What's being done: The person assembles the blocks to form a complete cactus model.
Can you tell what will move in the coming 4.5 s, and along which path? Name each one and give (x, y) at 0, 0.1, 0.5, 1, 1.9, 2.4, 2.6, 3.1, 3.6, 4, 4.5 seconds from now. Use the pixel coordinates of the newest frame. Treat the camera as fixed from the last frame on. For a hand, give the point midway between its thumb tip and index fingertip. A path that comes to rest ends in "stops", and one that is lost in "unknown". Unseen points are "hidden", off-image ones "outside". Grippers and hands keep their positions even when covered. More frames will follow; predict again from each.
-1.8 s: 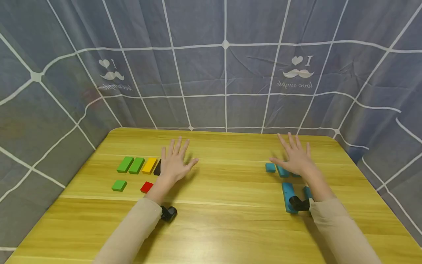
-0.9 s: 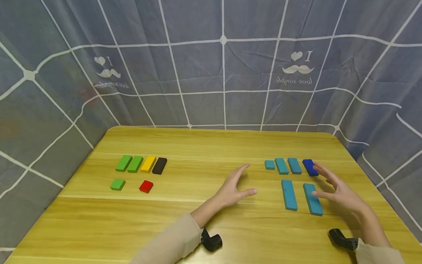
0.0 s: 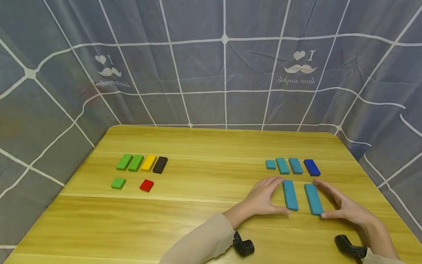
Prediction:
long light blue block: (290, 195) (290, 195) (290, 196) (291, 196) (246, 198) (230, 210) (228, 211) (227, 216) (228, 219) stops
long light blue block: (314, 199) (314, 199) (313, 199) (314, 200) (313, 199) (313, 199) (312, 199) (313, 199) (305, 195) (262, 179) (234, 180)
left hand: (286, 195) (289, 196) (291, 198) (290, 197) (245, 201) (229, 212) (227, 214) (227, 218) (226, 223) (227, 225) (226, 227)
right hand: (317, 196) (316, 197) (314, 199) (313, 199) (313, 199) (312, 199) (313, 199) (313, 199) (304, 194) (261, 181) (233, 181)

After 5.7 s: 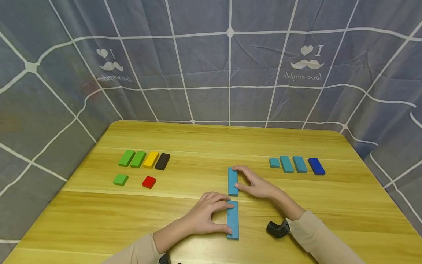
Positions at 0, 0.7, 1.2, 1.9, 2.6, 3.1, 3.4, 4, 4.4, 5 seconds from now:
small square light blue block: (274, 163) (274, 163) (274, 163) (274, 163) (274, 163) (274, 162) (275, 161) (244, 160) (234, 164) (233, 166)
left hand: (232, 220) (230, 206) stops
right hand: (231, 177) (231, 181) (230, 184) (231, 184) (273, 157) (274, 163) (275, 163) (243, 162) (234, 166) (233, 164)

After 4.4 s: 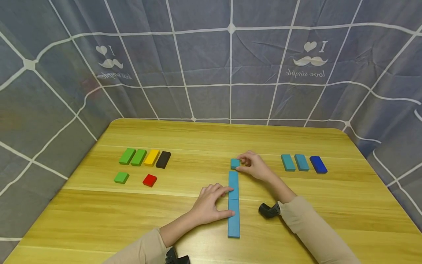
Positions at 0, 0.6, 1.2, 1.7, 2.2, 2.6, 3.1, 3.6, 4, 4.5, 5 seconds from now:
dark blue block: (318, 164) (318, 164) (318, 164) (318, 164) (318, 164) (318, 164) (318, 164) (319, 165) (320, 165) (288, 161) (254, 178)
right hand: (235, 165) (234, 163) (233, 166) (234, 166) (249, 153) (295, 150) (320, 164) (319, 169) (321, 168) (290, 164) (256, 180)

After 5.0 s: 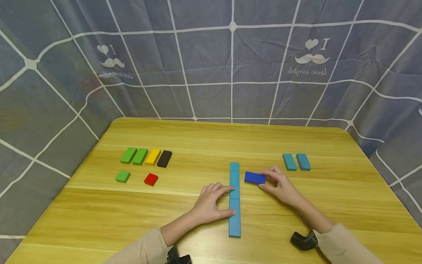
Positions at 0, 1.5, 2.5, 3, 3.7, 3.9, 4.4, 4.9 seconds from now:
medium light blue block: (303, 162) (303, 162) (303, 162) (304, 162) (283, 157) (270, 162) (259, 165) (257, 166)
right hand: (257, 180) (264, 170) (305, 161) (305, 163) (284, 158) (270, 162) (258, 166) (258, 163)

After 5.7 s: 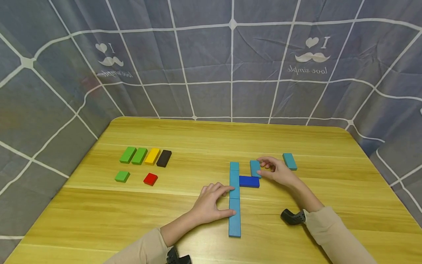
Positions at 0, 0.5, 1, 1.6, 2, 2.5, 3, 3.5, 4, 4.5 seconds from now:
medium light blue block: (290, 161) (290, 161) (290, 161) (289, 161) (290, 162) (282, 154) (261, 148) (253, 151) stops
right hand: (256, 166) (256, 166) (278, 154) (290, 160) (290, 161) (281, 153) (260, 148) (252, 151) stops

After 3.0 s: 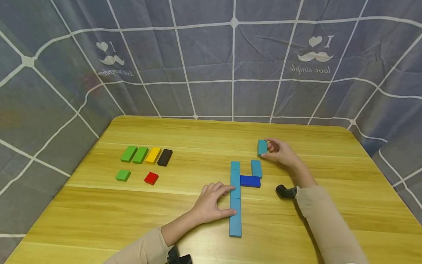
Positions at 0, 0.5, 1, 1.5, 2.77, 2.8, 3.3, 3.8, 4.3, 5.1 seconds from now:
medium light blue block: (262, 147) (254, 150) stops
left hand: (235, 201) (235, 201) (235, 201) (235, 201) (235, 200) (235, 200) (235, 200) (226, 190) (176, 159) (161, 156)
right hand: (261, 148) (253, 150) (254, 148) (254, 150) (257, 154) (257, 155) (255, 160) stops

